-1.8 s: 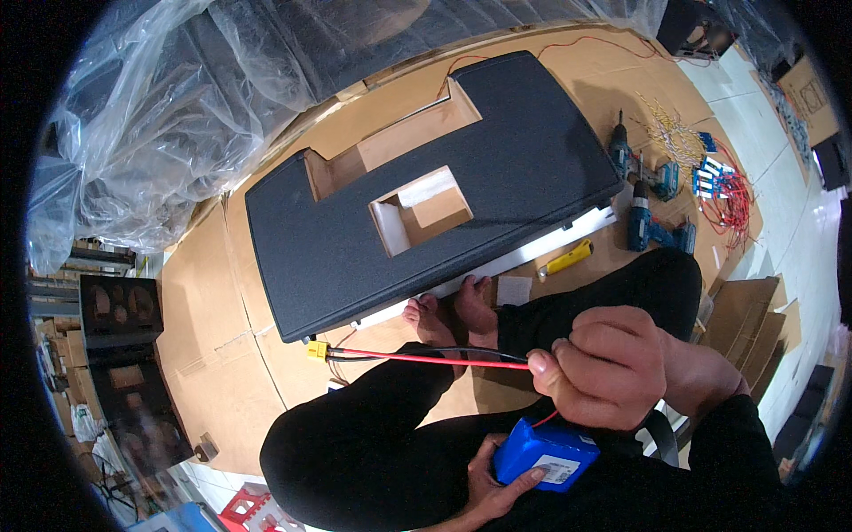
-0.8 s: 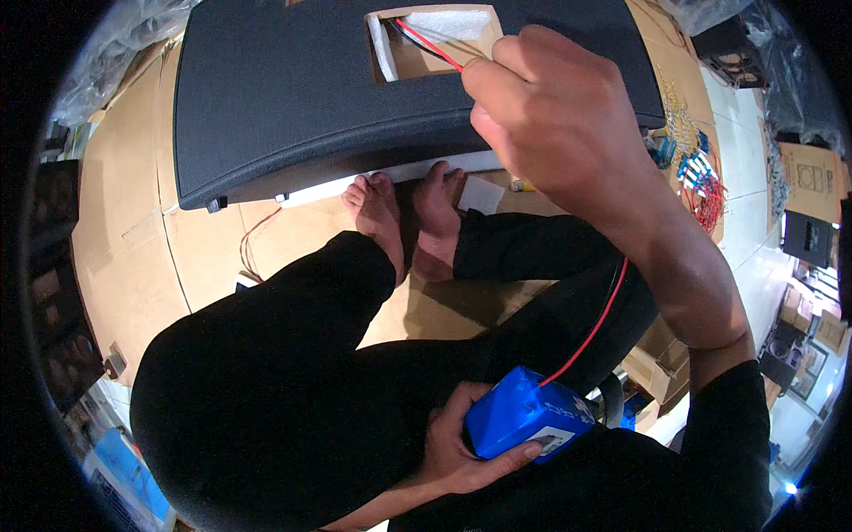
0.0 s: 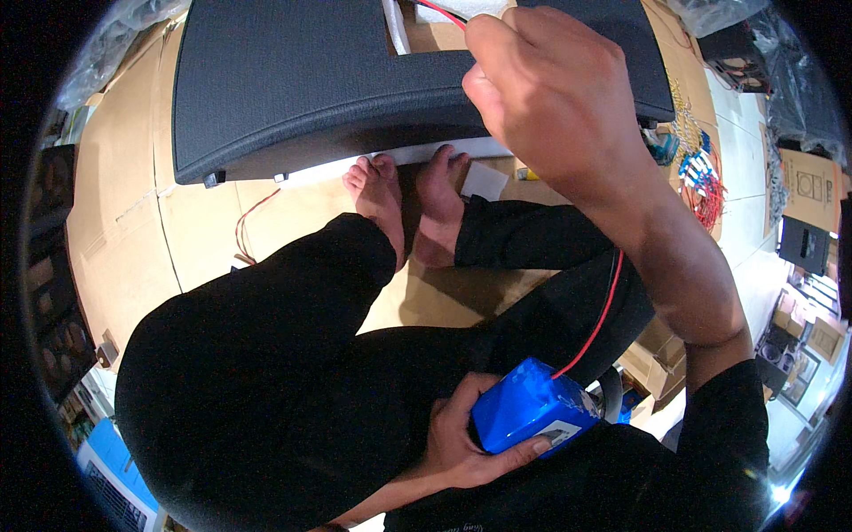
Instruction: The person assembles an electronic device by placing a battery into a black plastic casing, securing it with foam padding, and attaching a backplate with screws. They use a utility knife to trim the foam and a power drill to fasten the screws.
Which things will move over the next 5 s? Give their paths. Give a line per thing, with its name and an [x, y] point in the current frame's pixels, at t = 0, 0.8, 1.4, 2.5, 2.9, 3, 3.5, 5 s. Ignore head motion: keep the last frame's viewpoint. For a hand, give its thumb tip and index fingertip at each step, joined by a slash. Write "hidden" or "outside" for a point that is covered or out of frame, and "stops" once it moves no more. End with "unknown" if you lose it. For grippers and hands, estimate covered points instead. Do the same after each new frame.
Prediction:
blue battery pack with cable: [535, 410] [537, 410] [535, 412] [533, 414] [523, 356] [516, 350] [476, 267] [590, 205]
left hand: [544, 445]/[506, 385] [548, 444]/[505, 383] [543, 446]/[502, 384] [537, 443]/[496, 387] [490, 363]/[483, 328] [480, 357]/[478, 316] [420, 282]/[426, 244] outside
right hand: [479, 77]/[483, 52] [440, 119]/[442, 104] [445, 110]/[462, 100] [434, 62]/[442, 54] [429, 24]/[448, 25] [453, 35]/[465, 39] [563, 66]/[548, 26] [595, 281]/[578, 158]

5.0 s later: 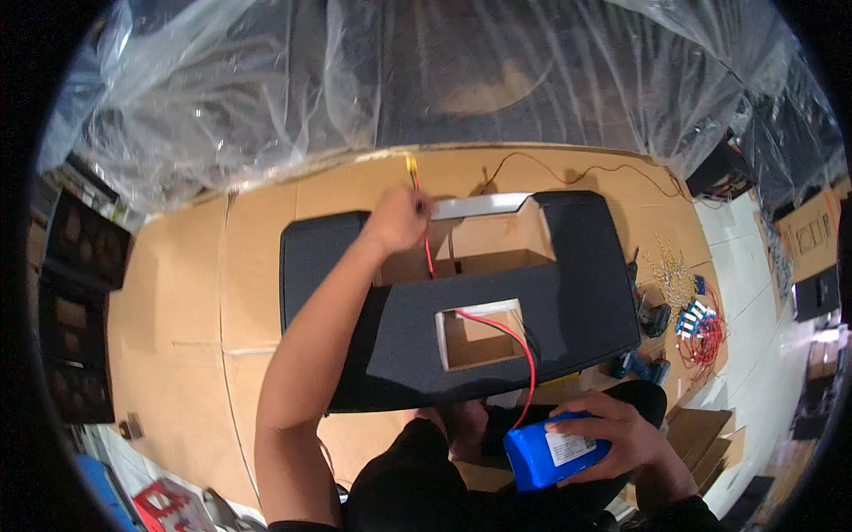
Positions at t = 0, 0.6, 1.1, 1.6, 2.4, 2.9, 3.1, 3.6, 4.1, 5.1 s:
blue battery pack with cable: [556, 451] [507, 354] [496, 336] [487, 340] [476, 341] [503, 328] stops
left hand: [424, 214]/[426, 220] [363, 145]/[344, 107] [375, 195]/[347, 147] [363, 196]/[336, 154] [342, 197]/[319, 160] [343, 193]/[322, 160] [343, 201]/[322, 166] [358, 210]/[347, 168] [451, 411]/[461, 352] [491, 323]/[509, 274]
right hand: [564, 482]/[551, 427] [523, 390]/[490, 336] [516, 370]/[477, 322] [506, 373]/[467, 334] [471, 377]/[451, 318] [395, 340]/[396, 277] [390, 347]/[393, 283] [411, 327]/[418, 276] [466, 400]/[467, 355] [520, 409]/[525, 402]

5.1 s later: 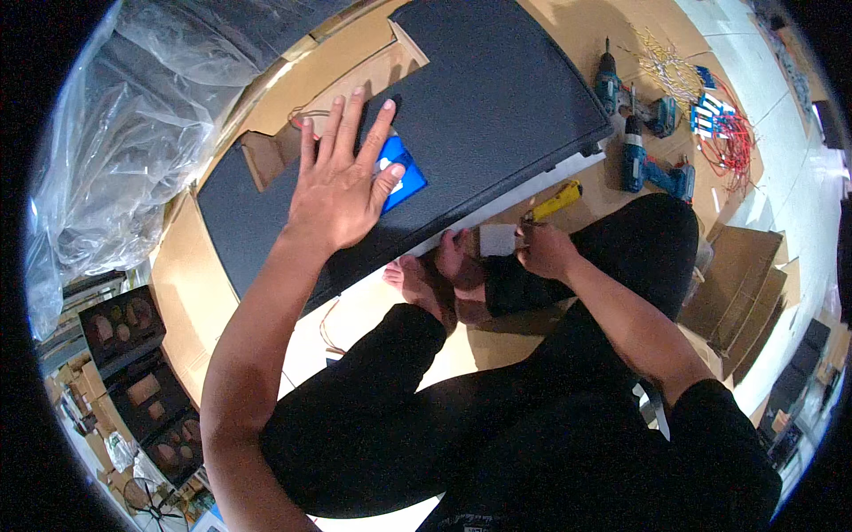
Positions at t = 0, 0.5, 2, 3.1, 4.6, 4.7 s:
left hand: [401, 163]/[393, 101] [379, 165]/[371, 107] [317, 173]/[304, 101] [345, 177]/[318, 109] [337, 166]/[319, 98] [332, 171]/[315, 104]
right hand: [521, 250]/[528, 241] [498, 239]/[499, 231] [766, 299]/[775, 292] [649, 296]/[660, 277] [620, 261]/[634, 243] [618, 260]/[631, 242]

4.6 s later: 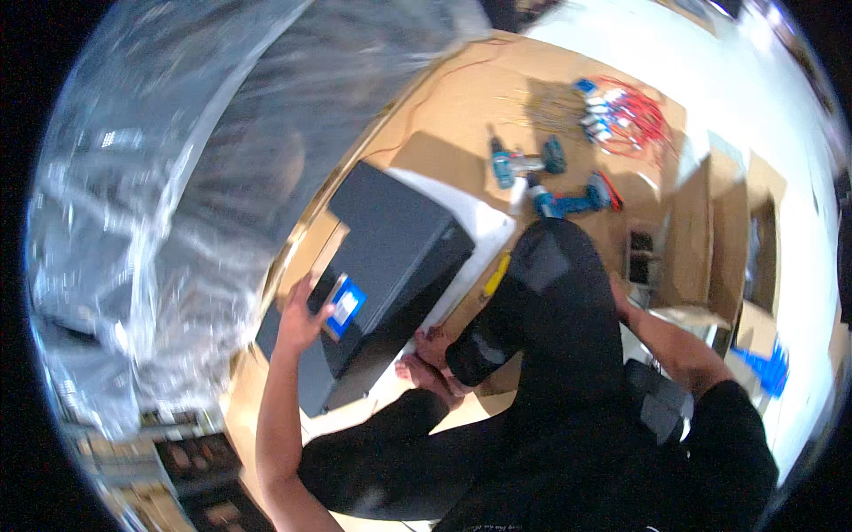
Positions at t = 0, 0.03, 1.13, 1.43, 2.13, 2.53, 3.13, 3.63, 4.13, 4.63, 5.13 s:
large white foam block: hidden hidden hidden [548, 152] [319, 280] [320, 287] [312, 294] [312, 292] [310, 302] [324, 292] [326, 290]
yellow utility knife: [497, 275] [497, 275] [497, 275] [497, 275] [497, 275] [497, 275] [497, 275] [497, 275] [495, 289] [485, 299] [432, 312]
left hand: [334, 306]/[312, 269] [332, 309]/[311, 273] [326, 331]/[309, 308] [323, 329]/[302, 297] [324, 319]/[302, 296] [333, 329]/[312, 308] [323, 332]/[308, 316] [327, 332]/[311, 319] [268, 342]/[250, 295] [301, 326]/[254, 258] [322, 309]/[305, 244]
right hand: [590, 292]/[598, 271] [588, 293]/[595, 272] [589, 282]/[585, 254] [575, 187]/[573, 143] [350, 288]/[339, 256] [362, 289]/[338, 263] [358, 288]/[343, 264] [362, 277]/[353, 256] [515, 278]/[513, 271] [508, 296]/[497, 287] [442, 320]/[441, 328]

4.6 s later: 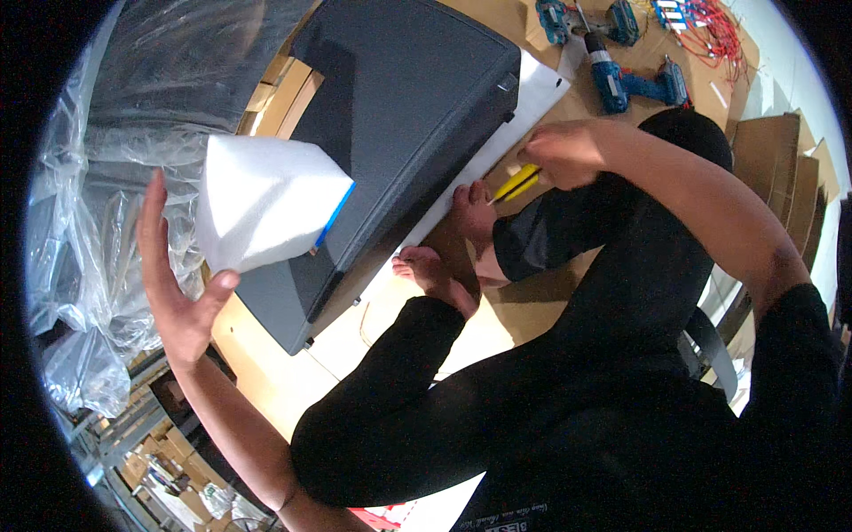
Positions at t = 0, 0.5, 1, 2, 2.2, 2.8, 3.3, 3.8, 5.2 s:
large white foam block: [270, 201] [270, 200] [268, 203] [267, 203] [267, 205] [270, 205] [263, 213] [247, 309] [267, 315]
yellow utility knife: [516, 182] [458, 212] [444, 220] [418, 247] [415, 248] [412, 250] [409, 249] [383, 315] [359, 340]
left hand: [238, 279]/[153, 178] [270, 233]/[217, 127] [251, 208]/[228, 112] [267, 231]/[229, 138] [261, 231]/[228, 140] [260, 225]/[227, 141] [246, 239]/[207, 164] [265, 360]/[205, 355] [296, 341]/[233, 308]
right hand: [549, 182]/[532, 166] [478, 230]/[471, 238] [457, 231]/[447, 238] [429, 267]/[408, 216] [429, 268]/[405, 220] [426, 274]/[398, 226] [428, 270]/[402, 221] [427, 339]/[357, 315] [422, 351]/[341, 342]

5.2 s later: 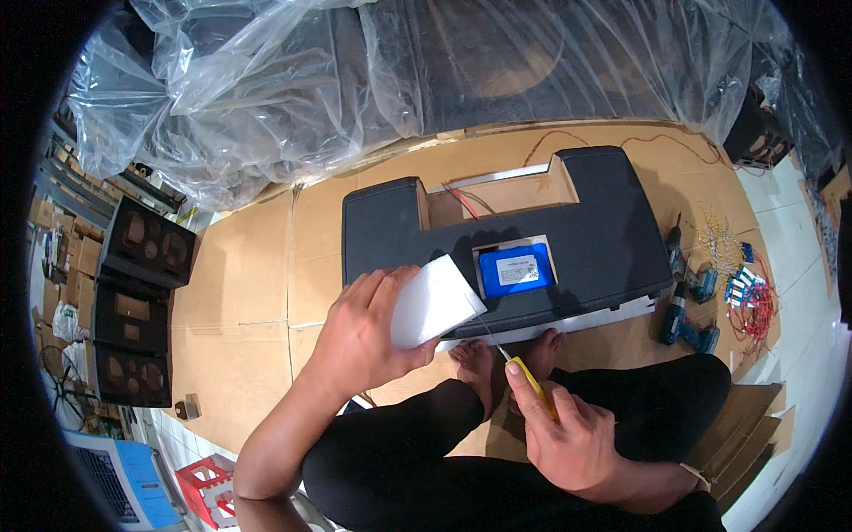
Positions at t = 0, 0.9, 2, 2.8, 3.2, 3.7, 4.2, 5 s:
yellow utility knife: [526, 379] [506, 346] [521, 360] [520, 370] [520, 377] [525, 381] [515, 355] [494, 334]
right hand: [534, 415]/[510, 372] [518, 391]/[494, 338] [526, 395]/[529, 342] [529, 407]/[526, 361] [525, 407]/[527, 361] [529, 411]/[526, 363] [517, 377]/[512, 331] [508, 368]/[501, 320]

